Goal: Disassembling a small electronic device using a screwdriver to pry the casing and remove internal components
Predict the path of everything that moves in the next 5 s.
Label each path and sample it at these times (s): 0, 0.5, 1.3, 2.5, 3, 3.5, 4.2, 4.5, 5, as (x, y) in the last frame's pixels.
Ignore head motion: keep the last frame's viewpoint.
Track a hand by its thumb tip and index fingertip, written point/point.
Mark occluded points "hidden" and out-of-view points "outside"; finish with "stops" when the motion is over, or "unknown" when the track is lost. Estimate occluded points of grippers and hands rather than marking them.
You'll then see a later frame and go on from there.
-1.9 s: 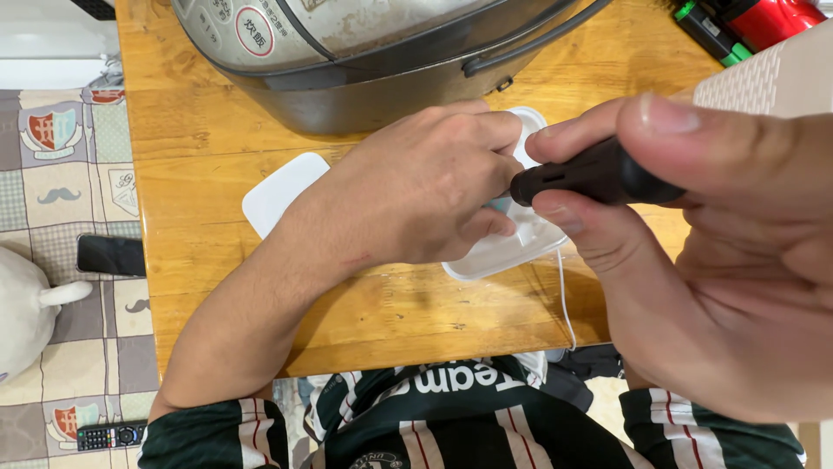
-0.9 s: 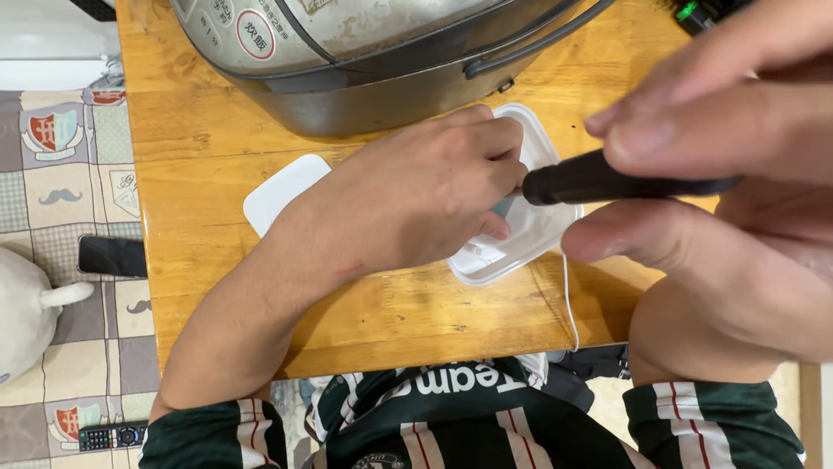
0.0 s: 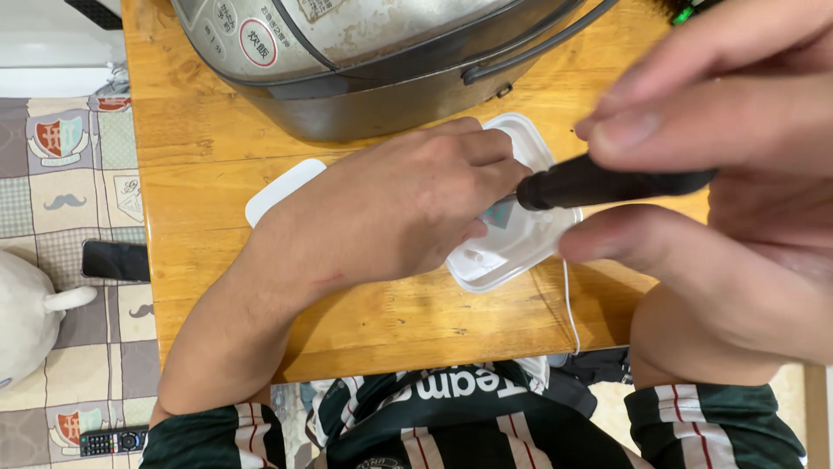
black-handled screwdriver: (599, 181) (596, 176) (600, 185) (575, 181) (564, 195) (572, 184) (579, 192) (609, 189) (761, 122)
small green circuit board: (498, 212) (497, 209) (500, 213) (502, 215) (503, 217) (505, 218) (504, 217) (505, 211) (515, 221)
left hand: (478, 230)/(494, 206) (475, 227)/(483, 208) (491, 215)/(470, 214) (502, 209)/(470, 213) (493, 210)/(473, 220) (484, 210)/(472, 215) (493, 202)/(475, 210) (484, 183)/(478, 193) (568, 149)/(538, 162)
right hand: (580, 187)/(577, 146) (582, 184)/(573, 147) (582, 191)/(571, 160) (576, 193)/(560, 167) (571, 204)/(553, 182) (572, 203)/(553, 182) (579, 204)/(560, 185) (580, 202)/(560, 185) (597, 172)/(576, 157)

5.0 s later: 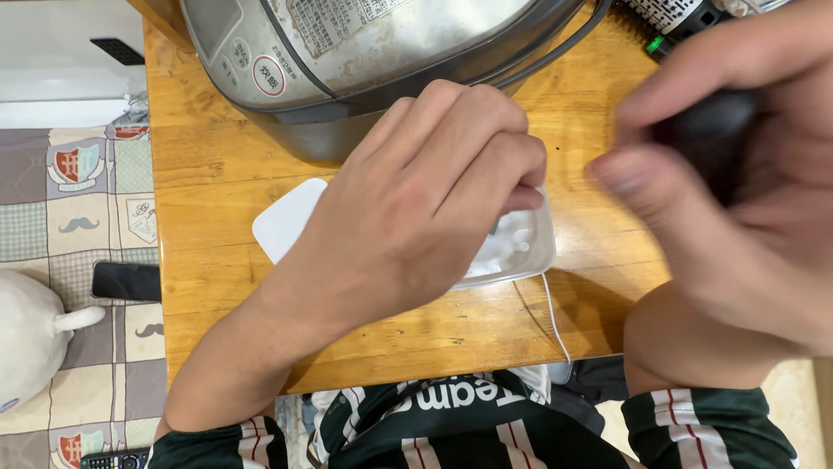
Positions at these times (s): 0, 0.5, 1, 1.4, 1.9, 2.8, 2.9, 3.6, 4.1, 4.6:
black-handled screwdriver: (709, 141) (695, 168) (574, 123) (569, 108) (570, 109) (574, 173) (576, 170) (571, 153) (580, 147) (649, 143)
white plastic device with round vent: (501, 234) (501, 234) (501, 234) (501, 234) (501, 234) (501, 234) (476, 219) (491, 204) (521, 215) (474, 237)
small green circuit board: (493, 227) (483, 217) (476, 211) (471, 206) (474, 201) hidden hidden (455, 163) (537, 147) (576, 133)
left hand: (534, 165)/(510, 176) (530, 154)/(527, 183) (495, 257)/(493, 224) (461, 225)/(493, 218) (463, 210)/(501, 203) (341, 154)/(394, 148) (333, 158)/(382, 151) (456, 288)/(433, 136) (503, 284)/(506, 142) (435, 261)/(482, 140)
right hand: (574, 187)/(554, 175) (577, 181)/(558, 172) (588, 142)/(584, 149) (575, 144)/(576, 127) (587, 138)/(579, 120) (538, 200)/(520, 152) (544, 198)/(523, 157) (552, 175)/(543, 159) (570, 175)/(572, 152) (624, 160)/(620, 141)

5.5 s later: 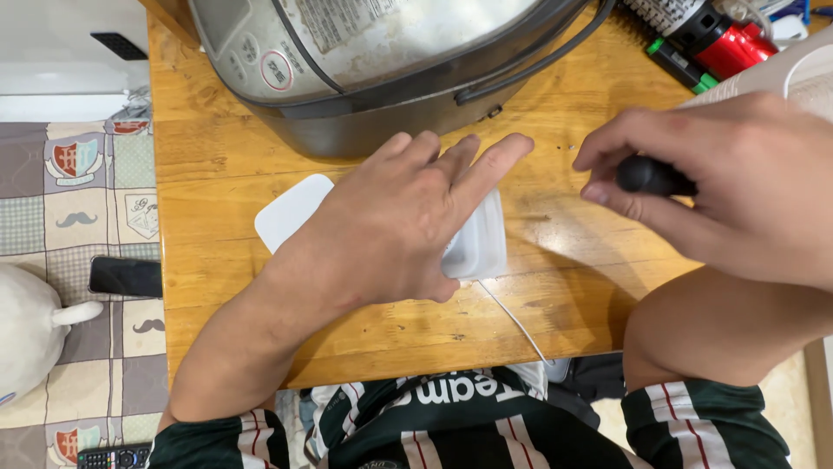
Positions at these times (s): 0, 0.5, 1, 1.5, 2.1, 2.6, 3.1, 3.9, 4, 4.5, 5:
black-handled screwdriver: (653, 177) (659, 169) (625, 169) (623, 168) (658, 174) (566, 173) (544, 171) (529, 159) (528, 160) (537, 158) (521, 158)
white plastic device with round vent: (469, 234) (468, 233) (443, 211) (435, 233) (453, 245) stops
small green circuit board: (532, 190) (507, 228) hidden hidden hidden hidden hidden hidden hidden hidden hidden
left hand: (442, 283)/(518, 139) (442, 284)/(510, 164) (412, 289)/(431, 169) (446, 287)/(429, 209) (450, 309)/(468, 183) (449, 307)/(462, 202) (448, 306)/(463, 201) (450, 306)/(469, 194) (451, 306)/(466, 197) (450, 303)/(462, 200) (449, 303)/(459, 202)
right hand: (590, 193)/(583, 162) (595, 180)/(593, 151) (578, 187)/(578, 157) (575, 186)/(577, 159) (578, 220)/(588, 180) (520, 219)/(529, 177) (506, 220)/(521, 180) (497, 213)/(511, 147) (500, 222)/(525, 139) (521, 220)/(558, 113) (509, 205)/(544, 107)

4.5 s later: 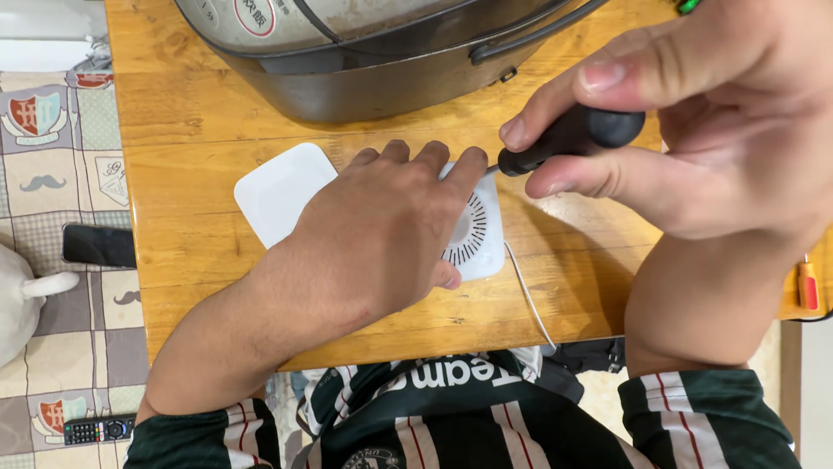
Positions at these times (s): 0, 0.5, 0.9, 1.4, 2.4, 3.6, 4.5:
black-handled screwdriver: (568, 138) (550, 138) (555, 152) (568, 153) (553, 162) (558, 125) (573, 134)
right hand: (541, 210)/(602, 83) (530, 193)/(585, 74) (545, 204)/(582, 104) (569, 180)/(558, 124) (594, 179)/(587, 141) (583, 125)/(573, 92) (581, 155)/(562, 142)

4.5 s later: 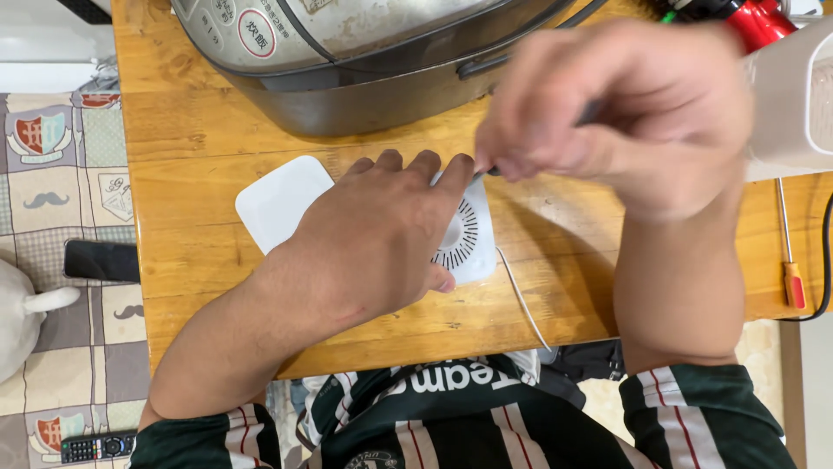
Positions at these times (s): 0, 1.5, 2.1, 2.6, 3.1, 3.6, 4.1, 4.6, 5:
black-handled screwdriver: (547, 141) (560, 152) (482, 137) (565, 114) (483, 166) (541, 159) (546, 131) (549, 135) (524, 138)
left hand: (448, 296)/(464, 174) (452, 291)/(458, 189) (453, 289)/(451, 212) (456, 294)/(474, 168) (453, 289)/(465, 173) (452, 294)/(464, 182) (449, 297)/(459, 187) (449, 300)/(457, 189) (447, 295)/(465, 170)
right hand: (554, 159)/(538, 148) (629, 75)/(576, 122) (477, 170)/(498, 100) (631, 118)/(554, 101) (456, 220)/(483, 137) (560, 195)/(576, 133) (514, 170)/(522, 102) (583, 130)/(565, 101) (483, 125)/(496, 90)

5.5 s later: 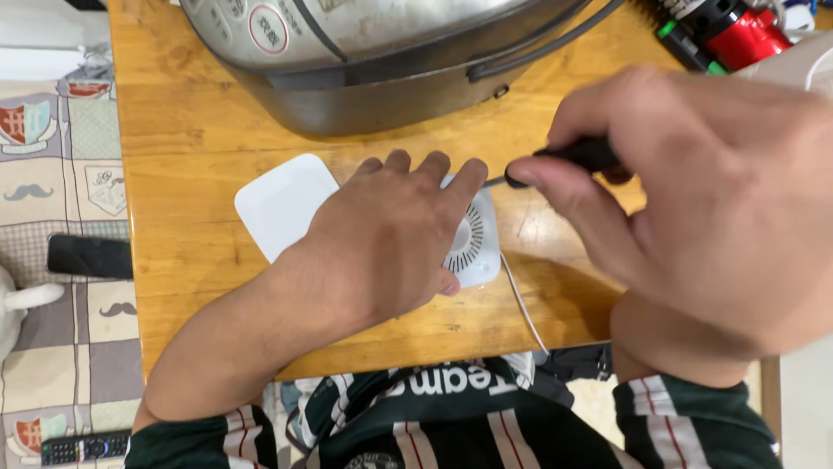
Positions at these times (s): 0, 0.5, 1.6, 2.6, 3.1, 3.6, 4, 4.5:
black-handled screwdriver: (573, 158) (566, 159) (524, 169) (550, 173) (514, 174) (533, 169) (548, 166) (606, 143)
left hand: (453, 296)/(468, 189) (453, 302)/(469, 186) (458, 306)/(462, 196) (477, 178)/(468, 191) (477, 173)/(474, 185) (470, 172)/(468, 183) (473, 174)/(470, 182) (473, 179)/(478, 183)
right hand: (519, 174)/(569, 136) (529, 192)/(572, 126) (510, 167)/(526, 135) (514, 183)/(531, 151) (532, 155)/(527, 176) (518, 168)/(525, 159) (529, 135)/(533, 152) (552, 154)/(538, 188)

